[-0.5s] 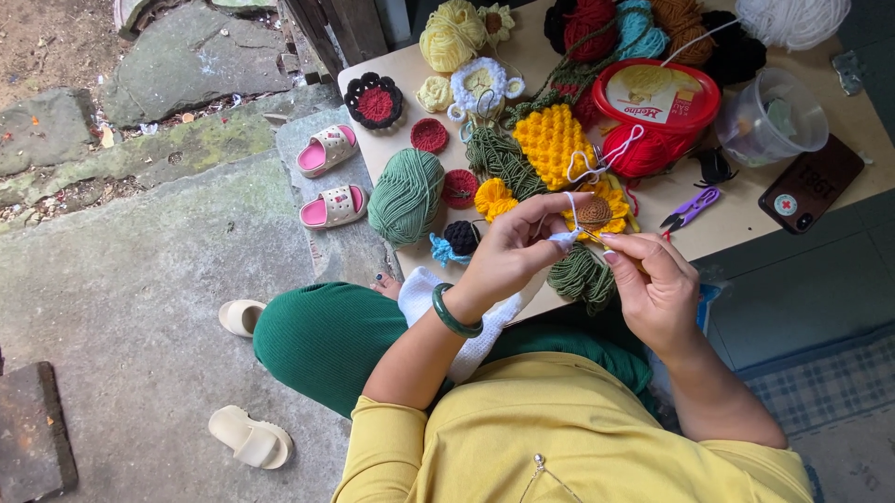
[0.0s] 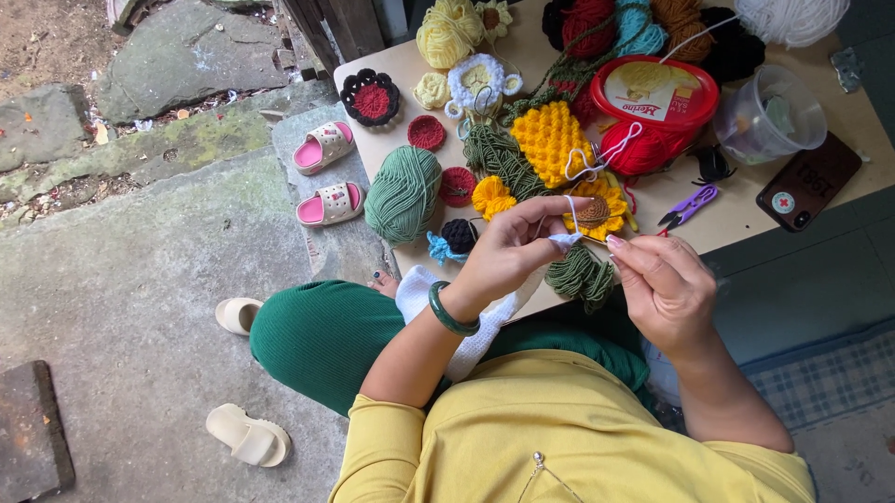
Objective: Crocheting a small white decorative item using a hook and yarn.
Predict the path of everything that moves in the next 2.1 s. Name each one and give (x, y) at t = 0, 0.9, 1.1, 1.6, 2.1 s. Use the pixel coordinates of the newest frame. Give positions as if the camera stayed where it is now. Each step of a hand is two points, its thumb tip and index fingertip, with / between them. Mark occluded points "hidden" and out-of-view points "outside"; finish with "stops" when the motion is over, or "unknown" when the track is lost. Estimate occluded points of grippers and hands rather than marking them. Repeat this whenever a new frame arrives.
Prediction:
left hand: (567, 247)/(584, 200) (565, 251)/(586, 210) (563, 251)/(584, 213) (580, 256)/(594, 213) (582, 255)/(595, 215)

